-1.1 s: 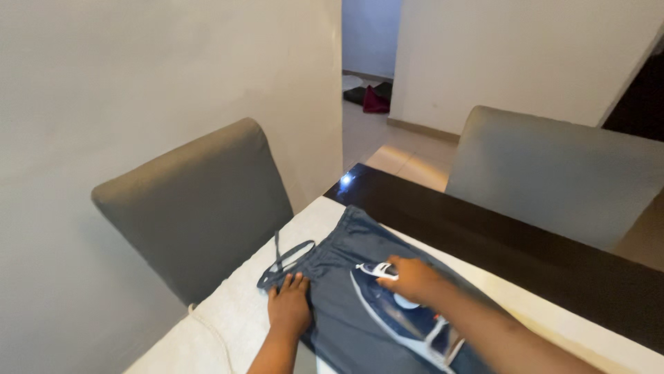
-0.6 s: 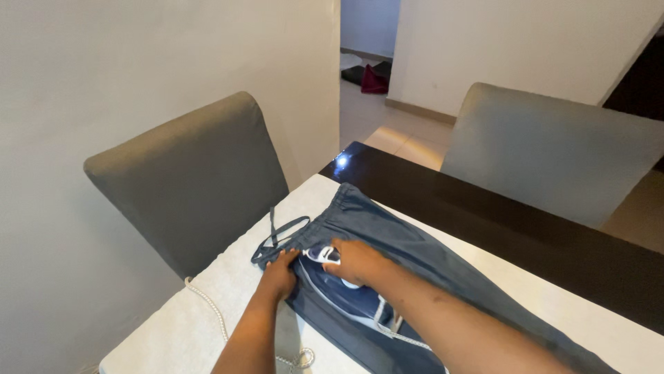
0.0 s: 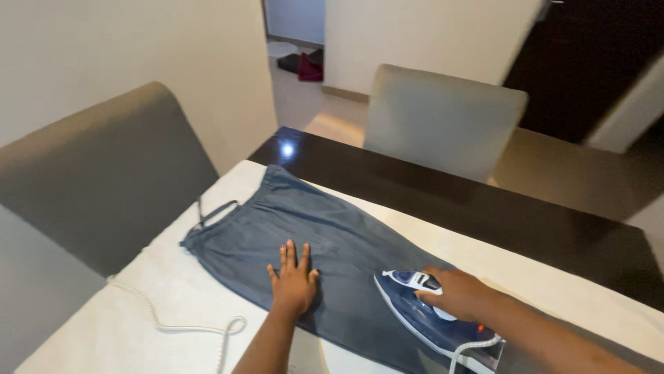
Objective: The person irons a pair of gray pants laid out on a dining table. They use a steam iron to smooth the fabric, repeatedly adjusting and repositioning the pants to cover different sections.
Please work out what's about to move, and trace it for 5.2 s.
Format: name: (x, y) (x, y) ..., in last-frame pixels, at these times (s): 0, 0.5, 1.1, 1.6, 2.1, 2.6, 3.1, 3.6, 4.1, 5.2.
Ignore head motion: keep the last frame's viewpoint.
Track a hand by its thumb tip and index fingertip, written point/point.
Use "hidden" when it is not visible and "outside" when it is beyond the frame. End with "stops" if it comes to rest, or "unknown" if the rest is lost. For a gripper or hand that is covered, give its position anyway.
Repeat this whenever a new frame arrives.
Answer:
blue and white steam iron: (436, 317) (429, 308) outside outside outside outside outside outside outside outside
left hand: (318, 271)/(307, 243) (326, 277)/(317, 249) (412, 319)/(403, 278) (403, 316)/(398, 278) (392, 311)/(398, 283) (366, 316)/(378, 294) (337, 322)/(335, 305) (338, 330)/(341, 324) (359, 316)/(362, 300) (488, 362)/(515, 303)
right hand: (415, 297)/(417, 273) (415, 294)/(418, 268) (575, 359)/(583, 335) outside/(540, 348) outside outside/(500, 370) outside/(430, 351) outside/(485, 370) outside/(479, 348) outside

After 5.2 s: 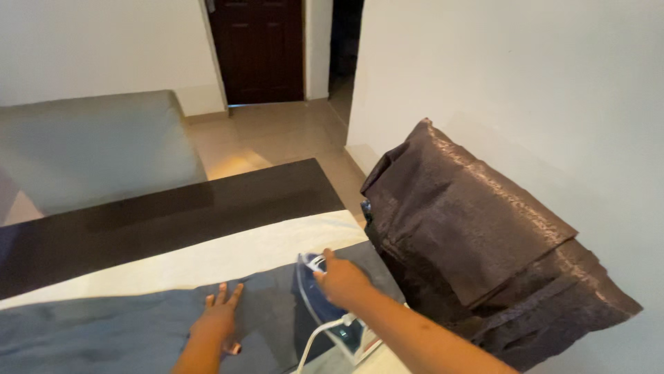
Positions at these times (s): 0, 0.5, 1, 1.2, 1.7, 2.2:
blue and white steam iron: (330, 301) (399, 301) (362, 284) (329, 276) (265, 279) (202, 297)
left hand: (235, 352)/(240, 281) (235, 354)/(237, 284) (228, 339)/(208, 300) (182, 331)/(162, 308) (96, 363)/(62, 345) (53, 372)/(26, 358)
right hand: (319, 274)/(331, 251) (386, 270)/(394, 248) (343, 274)/(336, 249) (317, 273)/(311, 254) (253, 277)/(251, 256) (184, 296)/(188, 270)

